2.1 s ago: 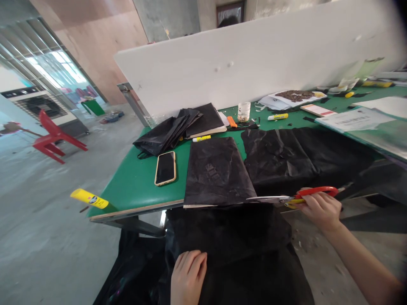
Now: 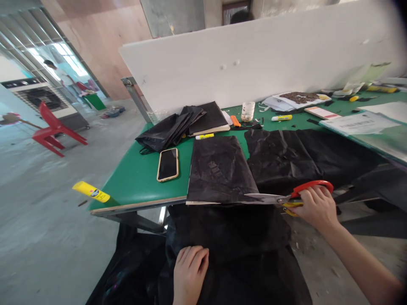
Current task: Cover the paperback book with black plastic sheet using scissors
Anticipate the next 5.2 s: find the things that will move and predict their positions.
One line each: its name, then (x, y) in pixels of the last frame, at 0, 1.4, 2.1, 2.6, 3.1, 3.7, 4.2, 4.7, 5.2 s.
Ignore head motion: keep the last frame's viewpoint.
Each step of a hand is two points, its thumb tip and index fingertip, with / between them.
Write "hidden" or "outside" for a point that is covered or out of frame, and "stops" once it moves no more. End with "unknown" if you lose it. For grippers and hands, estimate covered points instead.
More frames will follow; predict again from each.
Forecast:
right hand: (287, 199)/(298, 195) (286, 203)/(300, 202) (284, 203)/(300, 202) (287, 199)/(300, 200) (294, 195)/(302, 198) (290, 197)/(302, 198) (285, 194)/(296, 194) stops

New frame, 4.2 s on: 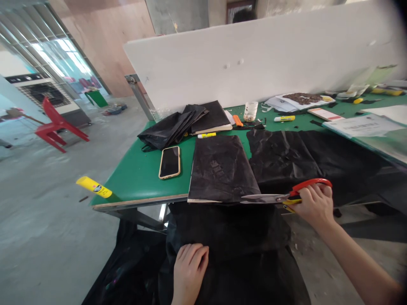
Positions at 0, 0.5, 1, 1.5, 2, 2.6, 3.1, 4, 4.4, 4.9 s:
scissors with red and yellow handles: (286, 198) (284, 198) (282, 198) (283, 197) (281, 199) (299, 208) (289, 198) (286, 197) (286, 196) (289, 195)
right hand: (287, 195)/(298, 195) (282, 195)/(296, 196) (284, 195)/(295, 197) (286, 192)/(298, 198) (287, 194)/(294, 199) (303, 201)/(315, 208) (290, 192)/(305, 199) (289, 191)/(298, 196) (288, 192)/(300, 197) (290, 191)/(306, 199)

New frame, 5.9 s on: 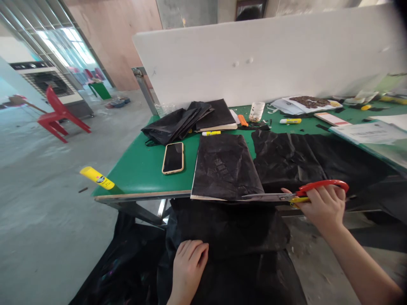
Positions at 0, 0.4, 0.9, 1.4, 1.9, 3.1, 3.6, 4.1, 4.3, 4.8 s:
scissors with red and yellow handles: (293, 197) (293, 197) (292, 195) (295, 198) (287, 195) hidden (285, 195) (285, 194) (285, 196) (293, 199)
right hand: (292, 192)/(309, 200) (291, 191)/(309, 199) (288, 189)/(305, 193) (298, 196)/(309, 194) (291, 192)/(302, 191) unknown

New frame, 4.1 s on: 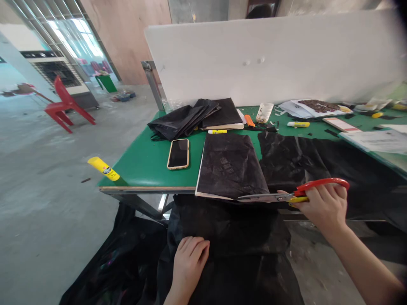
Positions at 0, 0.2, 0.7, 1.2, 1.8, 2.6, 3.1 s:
scissors with red and yellow handles: (291, 197) (291, 199) (299, 203) (298, 201) (291, 199) stops
right hand: (293, 192)/(307, 197) (296, 194)/(307, 197) (303, 200)/(314, 201) (302, 198)/(316, 204) (296, 195)/(310, 203) (290, 194)/(303, 198) (293, 194)/(300, 196)

